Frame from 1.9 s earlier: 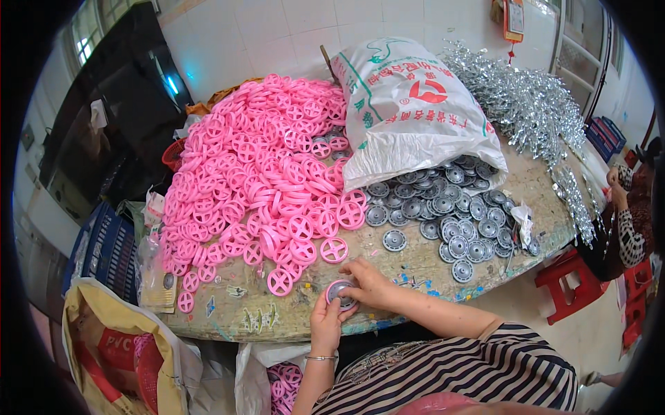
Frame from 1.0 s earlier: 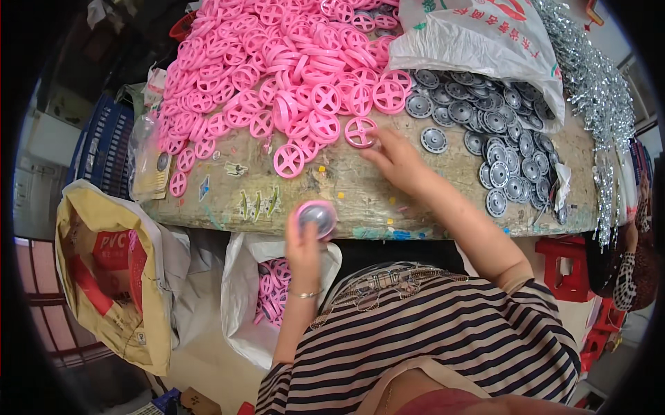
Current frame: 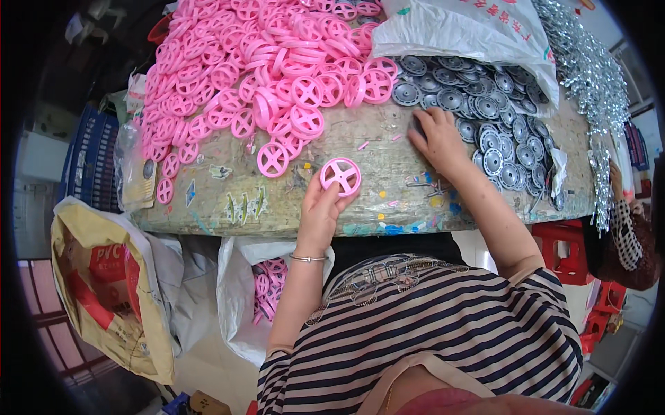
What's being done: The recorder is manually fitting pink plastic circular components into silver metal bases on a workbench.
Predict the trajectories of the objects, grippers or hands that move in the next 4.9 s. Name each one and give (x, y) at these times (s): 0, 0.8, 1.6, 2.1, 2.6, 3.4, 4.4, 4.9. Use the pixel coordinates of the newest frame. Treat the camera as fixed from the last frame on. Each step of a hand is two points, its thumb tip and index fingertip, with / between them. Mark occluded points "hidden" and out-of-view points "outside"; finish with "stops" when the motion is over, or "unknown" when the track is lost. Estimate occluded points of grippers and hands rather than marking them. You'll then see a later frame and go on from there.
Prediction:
silver round disc: (422, 124) (348, 182) hidden hidden hidden hidden hidden hidden
pink plastic wheel: (354, 90) (354, 90) (367, 96) (340, 200) (327, 187) (329, 190) stops
silver round disc: (406, 93) (406, 93) (406, 93) (406, 93) (406, 93) (410, 95) (335, 191) (333, 197)
pink plastic wheel: (376, 86) (376, 86) (376, 86) (376, 86) (375, 110) (371, 148) stops
left hand: (336, 183)/(337, 166) (342, 191)/(344, 167) (255, 273)/(259, 269) (332, 199)/(333, 189) (317, 190)/(325, 184) (321, 194)/(323, 184) (332, 200)/(329, 178) (335, 201)/(325, 177)
right hand: (414, 128)/(419, 109) (351, 182)/(355, 170) (368, 94)/(371, 74) (370, 176)/(364, 153) (388, 124)/(377, 95) (413, 106)/(413, 83) (340, 192)/(333, 177) (336, 198)/(336, 190)

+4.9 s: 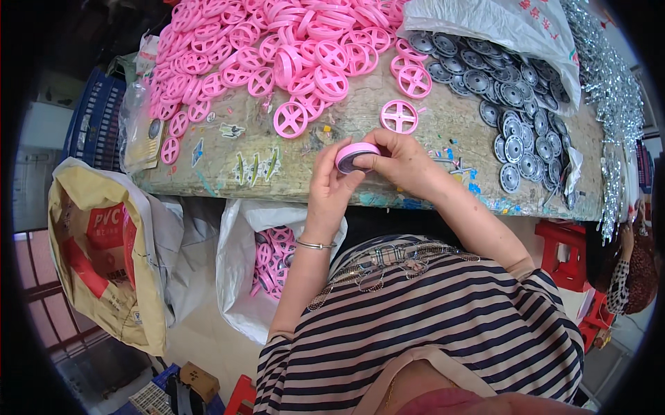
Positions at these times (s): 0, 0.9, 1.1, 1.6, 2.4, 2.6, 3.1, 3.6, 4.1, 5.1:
pink plastic wheel: (357, 157) (360, 181) (348, 184) hidden hidden hidden hidden hidden hidden hidden
silver round disc: (355, 162) (360, 186) (348, 186) hidden hidden hidden hidden hidden hidden hidden
pink plastic wheel: (398, 117) (398, 117) (398, 117) (400, 111) (361, 145) (358, 145) (375, 142) (379, 142) (269, 232) hidden
silver round disc: (439, 72) (439, 72) (439, 72) (439, 72) (443, 69) (408, 79) (375, 142) (381, 140) (265, 233) hidden
pink plastic wheel: hidden hidden hidden (363, 89) (363, 89) (363, 89) (363, 89) (363, 89) (363, 89) (358, 149)
left hand: (357, 167)/(348, 141) (346, 169)/(357, 153) (331, 174)/(339, 158) (269, 238)/(266, 226) (347, 145)/(357, 133) (350, 149)/(354, 134) (371, 149)/(371, 129) (378, 153)/(377, 134) (249, 229)/(254, 223) (343, 144)/(354, 138)
right hand: (358, 164)/(357, 156) (362, 169)/(353, 166) (364, 166)/(354, 164) (395, 129)/(403, 96) (435, 66)/(440, 58) (418, 70)/(416, 72) (380, 141)/(375, 122) (382, 135)/(381, 128) (387, 126)/(384, 124) (417, 46)/(433, 33)

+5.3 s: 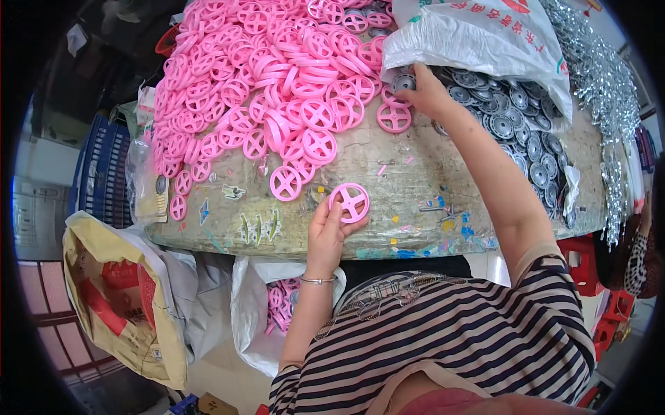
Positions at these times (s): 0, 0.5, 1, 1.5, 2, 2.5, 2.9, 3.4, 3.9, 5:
pink plastic wheel: (349, 202) (352, 199) (313, 245) hidden hidden hidden hidden hidden hidden hidden
silver round disc: (403, 84) (352, 199) (313, 245) hidden hidden hidden hidden hidden hidden hidden
pink plastic wheel: (394, 116) (394, 116) (394, 116) (356, 189) (366, 192) (360, 192) (368, 195) (367, 192) (346, 212) hidden
silver round disc: hidden hidden hidden hidden (421, 85) (389, 168) (371, 189) (369, 196) (347, 213) hidden
pink plastic wheel: (395, 95) (395, 95) (395, 95) (395, 95) (395, 95) (395, 95) (395, 95) (395, 95) (395, 95) (353, 204)
left hand: (336, 204)/(344, 192) (348, 207)/(348, 185) (298, 243)/(299, 229) (313, 227)/(300, 207) (357, 196)/(361, 188) (352, 199)/(352, 182) (356, 197)/(357, 184) (360, 202)/(360, 185) (330, 214)/(334, 204) (348, 206)/(351, 196)
right hand: (397, 90)/(408, 68) (360, 191)/(353, 168) (371, 155)/(375, 141) (363, 181)/(366, 180) (419, 89)/(419, 73) (391, 171)/(383, 150) (381, 186)/(372, 164) (370, 191)/(362, 171) (358, 196)/(353, 189) (377, 154)/(379, 125)

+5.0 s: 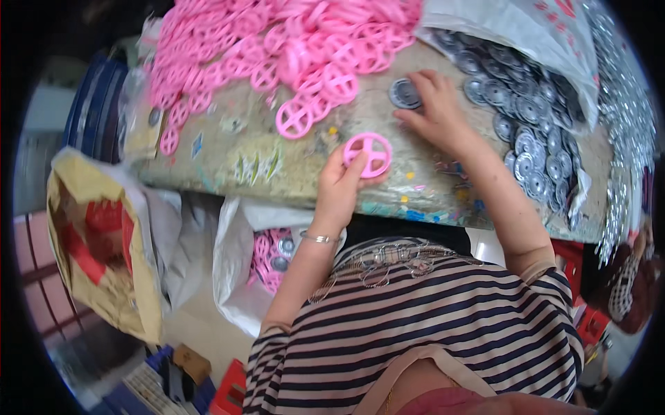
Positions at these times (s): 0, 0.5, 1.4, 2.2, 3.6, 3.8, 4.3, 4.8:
pink plastic wheel: (367, 155) (375, 143) (376, 153) hidden hidden hidden hidden hidden
silver round disc: (406, 93) (381, 137) (377, 159) hidden hidden hidden hidden hidden
pink plastic wheel: hidden hidden (378, 56) (375, 71) (382, 154) (359, 167) hidden hidden
silver round disc: hidden hidden hidden hidden (381, 157) (358, 168) hidden hidden
pink plastic wheel: hidden hidden hidden hidden hidden hidden (368, 63) (386, 132)
left hand: (364, 154)/(368, 144) (369, 153)/(365, 130) (385, 172)/(378, 140) (296, 204)/(293, 188) (373, 160)/(379, 138) (339, 167)/(344, 148) (251, 222)/(256, 215) (379, 146)/(384, 129)
right hand: (404, 105)/(412, 77) (393, 145)/(385, 109) (379, 158)/(380, 148) (381, 81)/(382, 79) (383, 159)/(384, 145) (381, 146)/(377, 140) (372, 57)/(389, 47) (392, 150)/(399, 139)

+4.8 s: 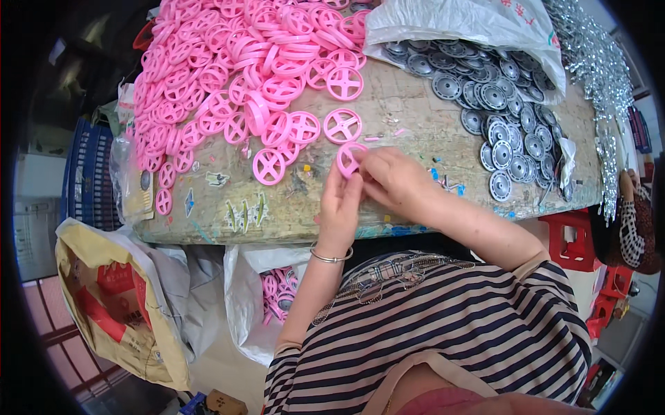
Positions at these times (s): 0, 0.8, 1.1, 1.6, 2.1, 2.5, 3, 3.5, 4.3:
pink plastic wheel: (352, 160) (351, 170) (363, 174) (369, 181) (281, 257) hidden hidden hidden hidden
silver round disc: hidden (387, 140) (364, 175) (369, 185) (281, 258) hidden hidden hidden hidden
pink plastic wheel: (342, 126) (342, 126) (342, 126) (342, 126) (341, 128) (340, 166) (351, 179) (338, 174) (344, 181)
silver round disc: (421, 65) (421, 65) (421, 65) (421, 65) (421, 65) (421, 65) (412, 70) (357, 160) (341, 192)
left hand: (349, 174)/(351, 156) (342, 177)/(347, 162) (350, 180)/(355, 161) (360, 185)/(359, 163) (270, 257)/(267, 244) (289, 235)/(267, 216) (336, 180)/(343, 173) (328, 179)/(329, 163) (344, 187)/(337, 160)
right hand: (361, 176)/(365, 164) (397, 126)/(393, 107) (368, 171)/(360, 156) (367, 174)/(367, 169) (349, 150)/(350, 130) (346, 151)/(349, 155) (408, 76)/(410, 57) (364, 147)/(356, 135) (356, 173)/(348, 149)

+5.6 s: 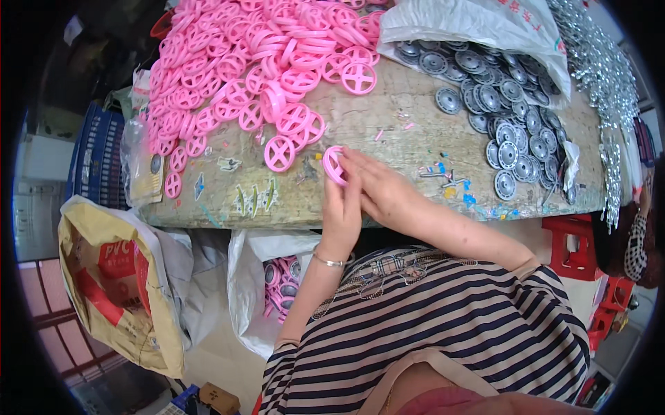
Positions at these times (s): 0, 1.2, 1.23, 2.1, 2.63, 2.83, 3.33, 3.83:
pink plastic wheel: (337, 165) (347, 166) (345, 166) (341, 183) hidden hidden hidden hidden
silver round disc: (449, 101) (411, 106) (398, 118) (339, 186) hidden hidden hidden hidden
pink plastic wheel: (359, 78) (359, 78) (359, 78) (359, 78) (357, 83) (359, 100) (353, 177) (354, 175)
silver round disc: hidden hidden hidden (440, 97) (440, 97) (440, 97) (436, 97) (391, 131)
left hand: (346, 179)/(336, 157) (339, 171)/(343, 155) (339, 172)/(342, 155) (329, 188)/(332, 170) (262, 264)/(258, 259) (298, 221)/(292, 205) (340, 180)/(349, 170) (345, 180)/(351, 167)
right hand: (353, 186)/(342, 162) (416, 112)/(412, 101) (406, 119)/(401, 110) (355, 159)/(356, 146) (361, 102)/(360, 66) (356, 122)/(365, 80) (429, 103)/(442, 80) (396, 119)/(390, 107)

